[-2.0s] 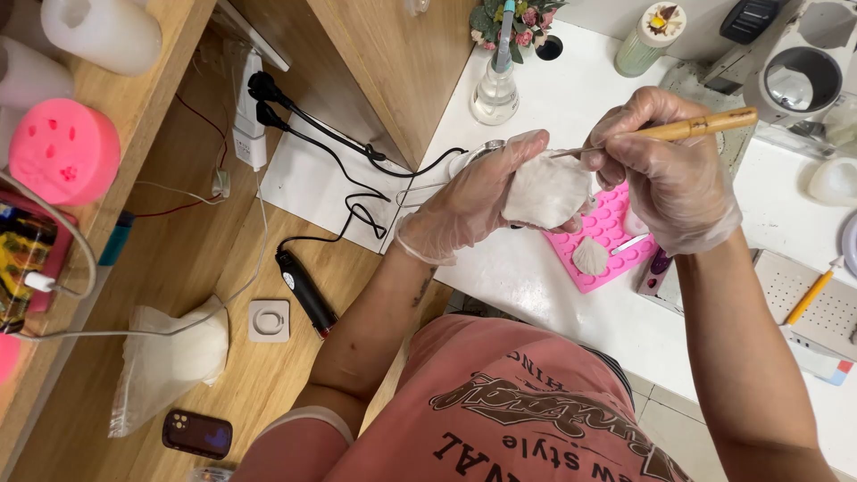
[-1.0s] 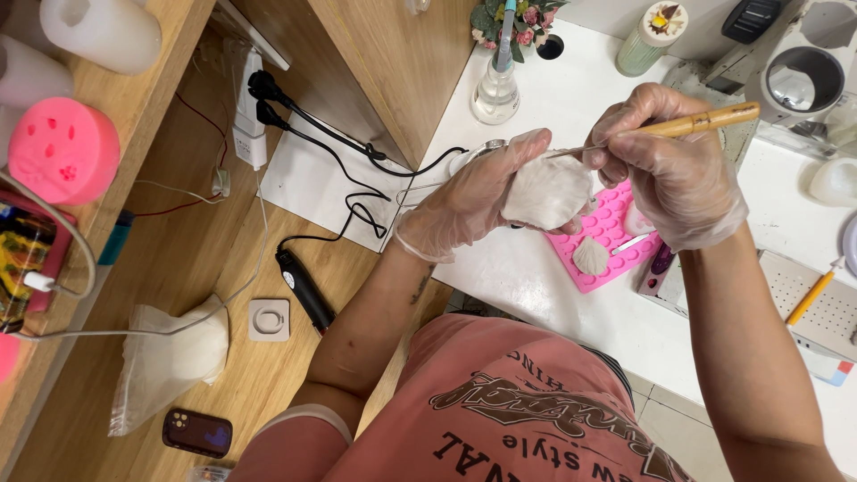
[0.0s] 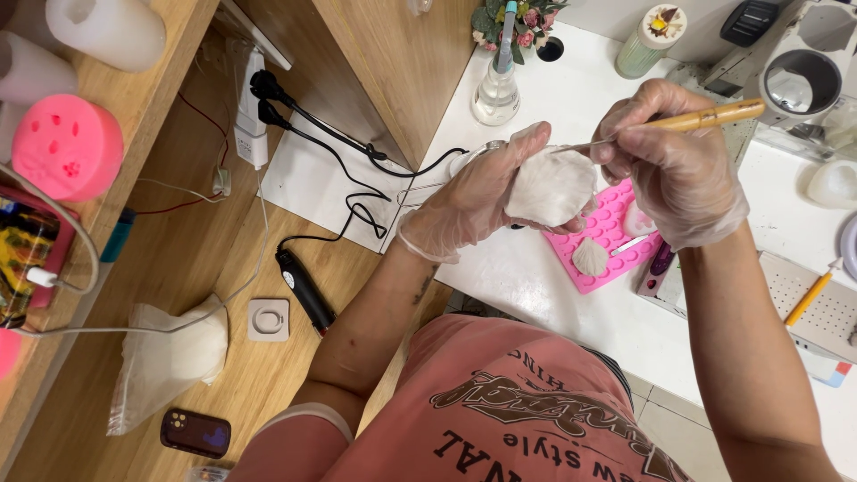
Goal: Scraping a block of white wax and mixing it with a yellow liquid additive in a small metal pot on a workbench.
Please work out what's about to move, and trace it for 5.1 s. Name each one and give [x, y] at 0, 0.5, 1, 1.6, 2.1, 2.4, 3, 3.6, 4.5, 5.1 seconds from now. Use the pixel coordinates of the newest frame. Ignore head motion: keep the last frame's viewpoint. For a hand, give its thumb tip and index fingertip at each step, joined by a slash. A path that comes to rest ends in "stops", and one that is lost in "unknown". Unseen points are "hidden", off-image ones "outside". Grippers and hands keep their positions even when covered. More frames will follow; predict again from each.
white wax block: [552, 187] [549, 185] [545, 183] [544, 181] [547, 179] [548, 176] [550, 177] [549, 177] stops
wooden-handled scraping tool: [671, 125] [687, 130] [698, 126] [705, 127] [695, 134] [705, 135] [707, 136] [706, 134] [713, 143] [717, 151]
left hand: [541, 120]/[586, 157] [535, 120]/[585, 158] [529, 116]/[577, 148] [532, 116]/[583, 155] [532, 115]/[590, 155] [528, 115]/[590, 148] [531, 116]/[593, 150] [528, 117]/[590, 149] [534, 123]/[602, 138] [530, 117]/[597, 134]
right hand: [628, 132]/[638, 139] [634, 138]/[643, 148] [650, 136]/[660, 146] [655, 134]/[667, 147] [648, 144]/[656, 159] [657, 139]/[667, 153] [662, 146]/[670, 152] [666, 145]/[680, 147] [671, 136]/[679, 149] [664, 142]/[675, 164]

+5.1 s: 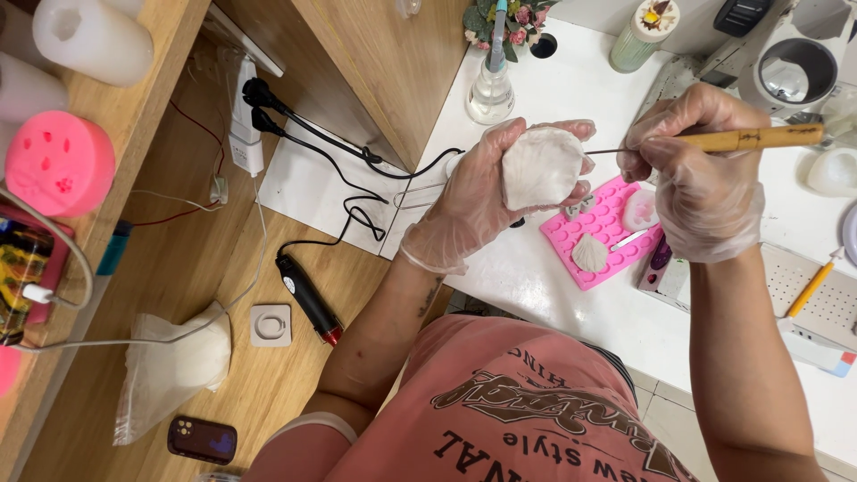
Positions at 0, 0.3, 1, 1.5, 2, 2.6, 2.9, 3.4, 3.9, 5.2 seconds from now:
white wax block: [542, 167] [539, 168] [537, 166] [536, 165] [537, 163] [533, 155] [531, 154] [531, 156] [535, 156] [532, 146]
wooden-handled scraping tool: [708, 142] [698, 143] [703, 146] [700, 144] [698, 142] [685, 141] [679, 142] [682, 142] [682, 146] [682, 166]
left hand: [519, 115]/[588, 129] [514, 116]/[582, 125] [507, 112]/[575, 124] [505, 112]/[573, 123] [506, 113]/[574, 120] [500, 108]/[567, 109] [498, 109]/[566, 106] [496, 112]/[563, 110] [499, 111]/[568, 110] [486, 110]/[548, 88]
right hand: [655, 135]/[667, 157] [653, 134]/[657, 158] [657, 143]/[672, 163] [660, 143]/[663, 160] [658, 135]/[663, 155] [648, 139]/[650, 151] [642, 145]/[646, 152] [642, 142]/[650, 152] [644, 151]/[649, 154] [647, 161]/[657, 163]

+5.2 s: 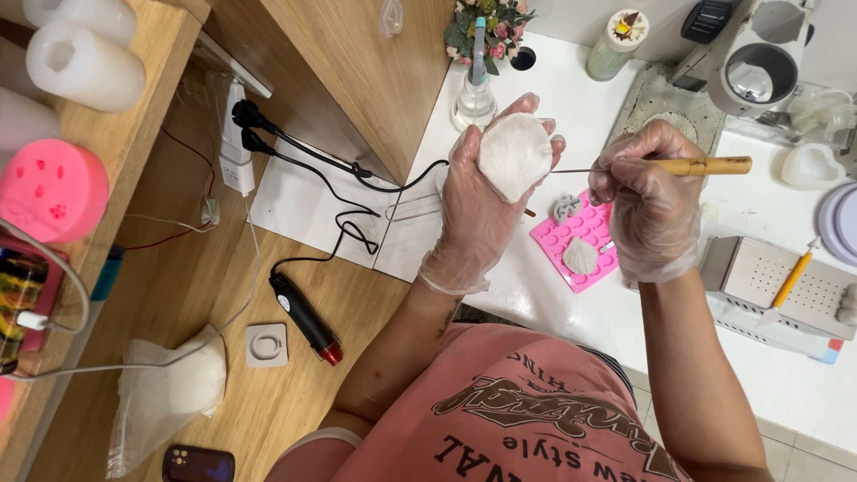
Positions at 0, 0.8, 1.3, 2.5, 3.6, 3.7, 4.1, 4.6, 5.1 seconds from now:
white wax block: [516, 155] [511, 155] [509, 153] [507, 151] [500, 150] [500, 150] [497, 148] [490, 139] [487, 139]
wooden-handled scraping tool: [656, 167] [653, 162] [655, 160] [621, 168] [599, 188] [599, 188] [594, 190] [578, 219] [567, 231]
left hand: [470, 123]/[527, 101] [464, 126]/[522, 102] [463, 125]/[520, 98] [460, 123]/[514, 96] [450, 126]/[503, 96] [452, 126]/[505, 96] [449, 128]/[501, 96] [441, 128]/[483, 84] [437, 126]/[482, 82]
right hand: [623, 165]/[633, 166] [623, 155]/[630, 158] [626, 151]/[632, 162] [591, 164]/[600, 167] [576, 181]/[582, 184] [573, 183]/[579, 186] [572, 180]/[581, 184] [548, 204]/[559, 198] [536, 211]/[546, 213]

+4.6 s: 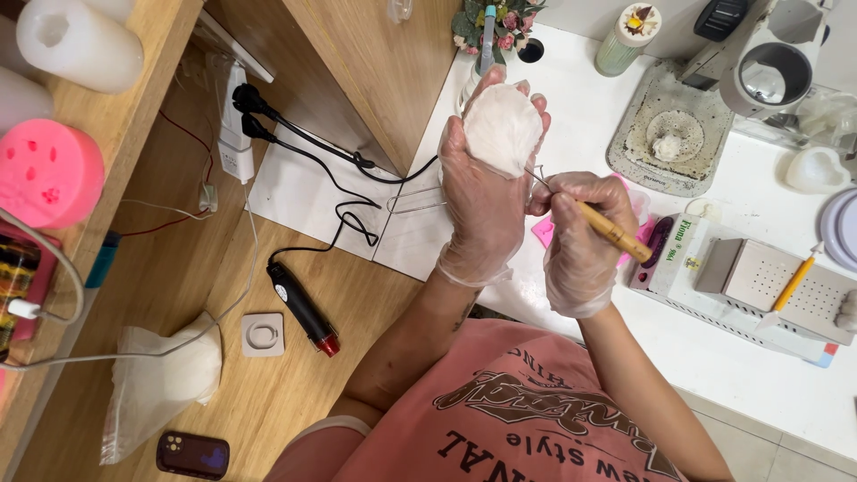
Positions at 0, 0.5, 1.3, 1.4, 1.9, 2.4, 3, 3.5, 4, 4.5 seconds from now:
wooden-handled scraping tool: [592, 217] [579, 228] [592, 205] [592, 206] [589, 210] [588, 210] [583, 210] [579, 209] stops
right hand: [561, 199]/[573, 194] [548, 206]/[558, 208] [565, 192]/[569, 194] [568, 190]/[571, 192] [560, 194]/[566, 191] [558, 192]/[562, 191] [555, 194]/[560, 195] [551, 194]/[555, 192] stops

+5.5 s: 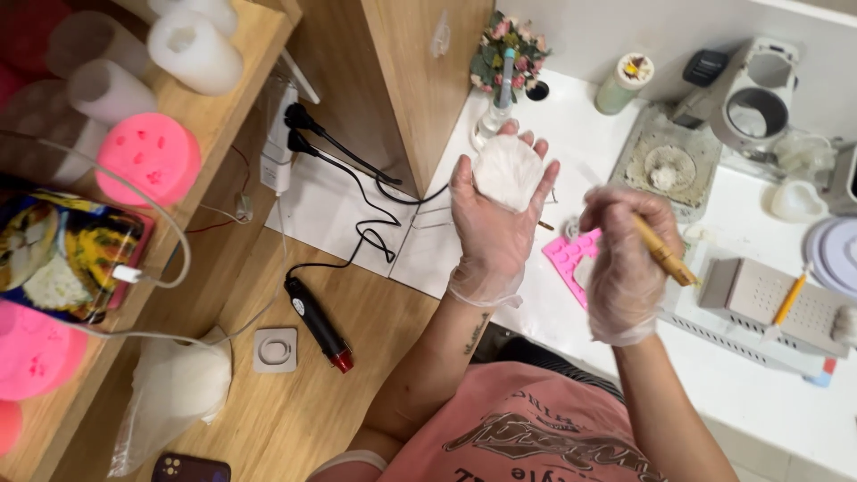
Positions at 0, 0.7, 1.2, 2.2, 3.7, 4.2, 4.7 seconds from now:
white wax block: [508, 171] [518, 160] [523, 162] stops
wooden-handled scraping tool: [648, 237] [566, 171] [576, 165] [583, 155] [569, 145] [574, 156] [573, 159]
left hand: [464, 156]/[511, 126] [496, 146]/[517, 126] [500, 144]/[521, 124] [495, 144]/[522, 124] [499, 144]/[532, 129] stops
right hand: [619, 210]/[611, 210] [538, 175]/[539, 152] [545, 166]/[551, 145] [545, 160]/[559, 130] [540, 162]/[544, 126] [543, 165]/[554, 134] [541, 166]/[555, 140]

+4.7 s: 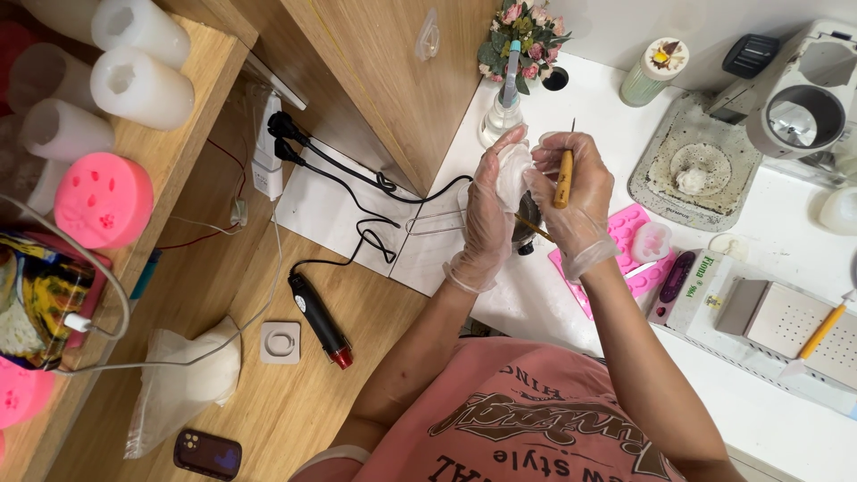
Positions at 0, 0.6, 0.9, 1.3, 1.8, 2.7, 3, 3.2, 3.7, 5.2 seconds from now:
white wax block: [514, 175] [514, 177] [501, 172] [501, 174] [504, 182] [499, 176] [470, 181] [474, 185] [487, 185] [498, 181]
wooden-handled scraping tool: [566, 167] [571, 173] [589, 176] [576, 187] [575, 183] [589, 184] [565, 192] [535, 202] [555, 202] [580, 205]
left hand: [486, 153]/[521, 130] [484, 153]/[519, 129] [463, 150]/[503, 124] [461, 154]/[506, 124] [467, 164]/[510, 131] [458, 156]/[498, 124] [434, 162]/[466, 135] [441, 167]/[475, 145] [461, 172]/[486, 143] [460, 160]/[499, 135]
right hand: [532, 174]/[546, 146] [536, 175]/[550, 152] [541, 180]/[562, 154] [528, 189]/[549, 163] [529, 186]/[546, 163] [544, 183]/[562, 161] [539, 194]/[546, 181] [521, 202]/[524, 201] [519, 196]/[529, 189] [560, 188]/[561, 187]

